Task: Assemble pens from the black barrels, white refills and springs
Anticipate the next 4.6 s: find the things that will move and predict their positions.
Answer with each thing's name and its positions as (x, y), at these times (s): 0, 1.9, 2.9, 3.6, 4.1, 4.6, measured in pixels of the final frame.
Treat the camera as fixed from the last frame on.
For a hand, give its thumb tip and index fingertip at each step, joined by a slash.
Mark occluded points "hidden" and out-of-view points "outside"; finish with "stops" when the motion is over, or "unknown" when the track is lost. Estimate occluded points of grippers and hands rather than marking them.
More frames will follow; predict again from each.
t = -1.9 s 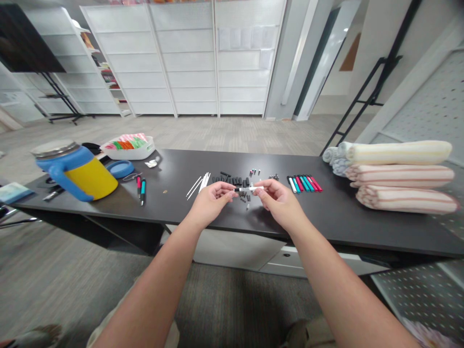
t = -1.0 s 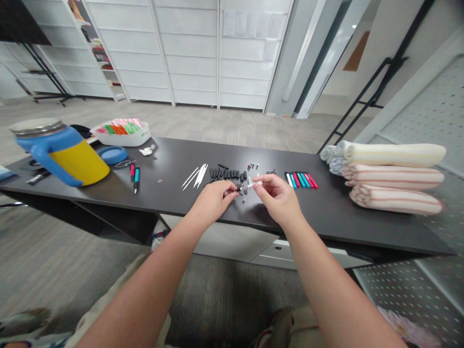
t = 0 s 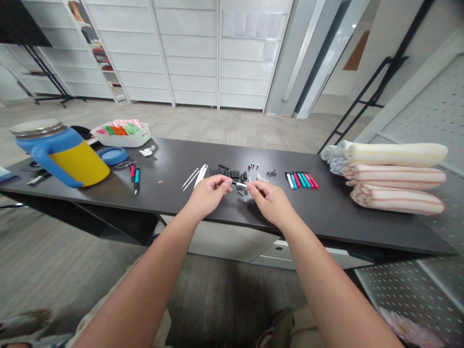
white pen barrel with black end: (243, 185) hidden (244, 188) (244, 186) (300, 179) (287, 187)
left hand: (232, 182)/(232, 186) (237, 191)/(239, 193) (238, 193)/(243, 193) (236, 188)/(238, 188) (231, 182)/(233, 186) (234, 185)/(233, 189)

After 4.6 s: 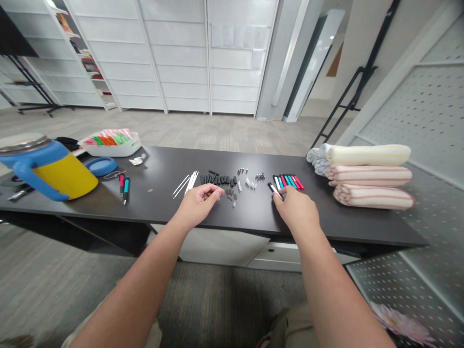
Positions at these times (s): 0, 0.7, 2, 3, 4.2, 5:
right hand: (277, 195)/(283, 197) (276, 192)/(283, 197) (260, 185)/(262, 187) (261, 192)/(262, 189) (238, 204)/(241, 201) (246, 198)/(250, 199)

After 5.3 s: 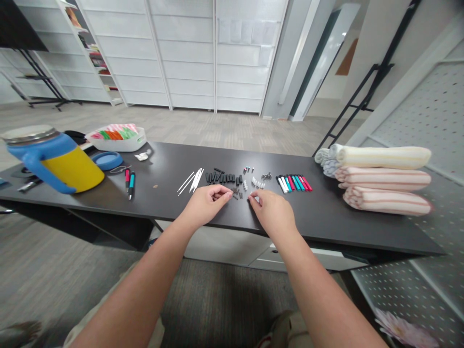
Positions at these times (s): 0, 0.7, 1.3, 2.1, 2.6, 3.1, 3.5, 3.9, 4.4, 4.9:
left hand: (231, 196)/(232, 197) (227, 194)/(232, 191) (232, 200)/(233, 205) (235, 200)/(234, 203) (235, 201)/(234, 204) (237, 201)/(234, 206) (238, 203)/(235, 210) (238, 203)/(235, 210) (238, 203)/(234, 210) (234, 199)/(231, 206)
right hand: (252, 198)/(253, 200) (249, 198)/(247, 194) (238, 201)/(232, 198) (238, 201)/(235, 201) (239, 202)/(233, 199) (253, 188)/(254, 189) (262, 167)/(263, 169) (257, 170)/(257, 171) (260, 170)/(259, 171) (250, 194)/(251, 203)

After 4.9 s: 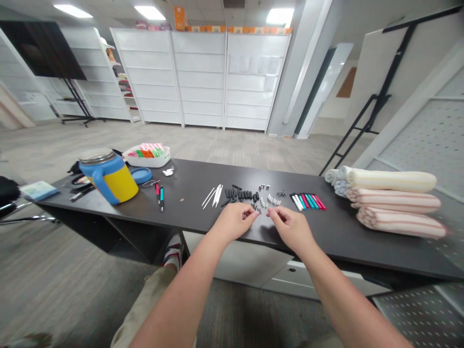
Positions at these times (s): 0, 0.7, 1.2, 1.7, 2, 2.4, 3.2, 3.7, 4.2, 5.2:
teal pen with black grip: (162, 198) (176, 194) (188, 194) (189, 183) (248, 221) (258, 214) (262, 215) (261, 215) hidden hidden
red pen with black grip: (157, 192) (173, 189) (194, 189) stops
left hand: (257, 213)/(253, 220) (175, 201)/(169, 199) (183, 198)/(179, 199) (187, 191)/(184, 189) (248, 225)/(246, 222) (260, 211)/(259, 212) (261, 220)/(255, 216) stops
right hand: (272, 210)/(271, 218) (276, 209)/(273, 217) (275, 209)/(271, 218) (274, 210)/(270, 217) (264, 218)/(259, 213) (263, 223)/(258, 227) (267, 213)/(275, 228) (267, 214)/(265, 224) (267, 214)/(264, 219) (266, 216)/(263, 217)

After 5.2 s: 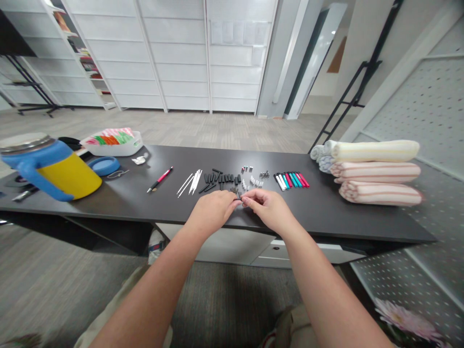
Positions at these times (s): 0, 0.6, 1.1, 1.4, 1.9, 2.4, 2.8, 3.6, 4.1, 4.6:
right hand: (243, 200)/(242, 202) (243, 200)/(241, 200) (243, 201)/(241, 200) (243, 201)/(241, 200) (243, 199)/(241, 200) (249, 195)/(247, 194) (272, 192)/(269, 194) (269, 185)/(270, 189) (267, 185)/(266, 187) (270, 184)/(268, 182)

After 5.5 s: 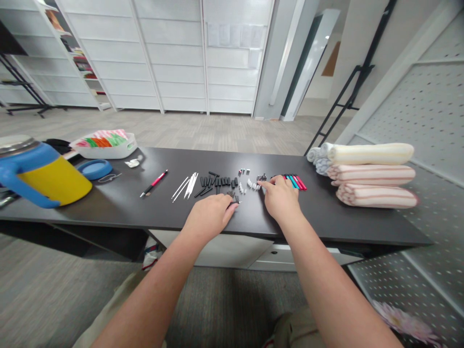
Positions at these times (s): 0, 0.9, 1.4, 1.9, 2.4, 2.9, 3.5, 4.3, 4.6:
right hand: (268, 190)/(260, 184) (247, 199)/(240, 194) (241, 206)/(239, 207) (241, 204)/(241, 207) (241, 204)/(240, 207) (240, 205)/(240, 207) (241, 205)/(238, 205) (241, 205)/(241, 207) (241, 202)/(242, 206)

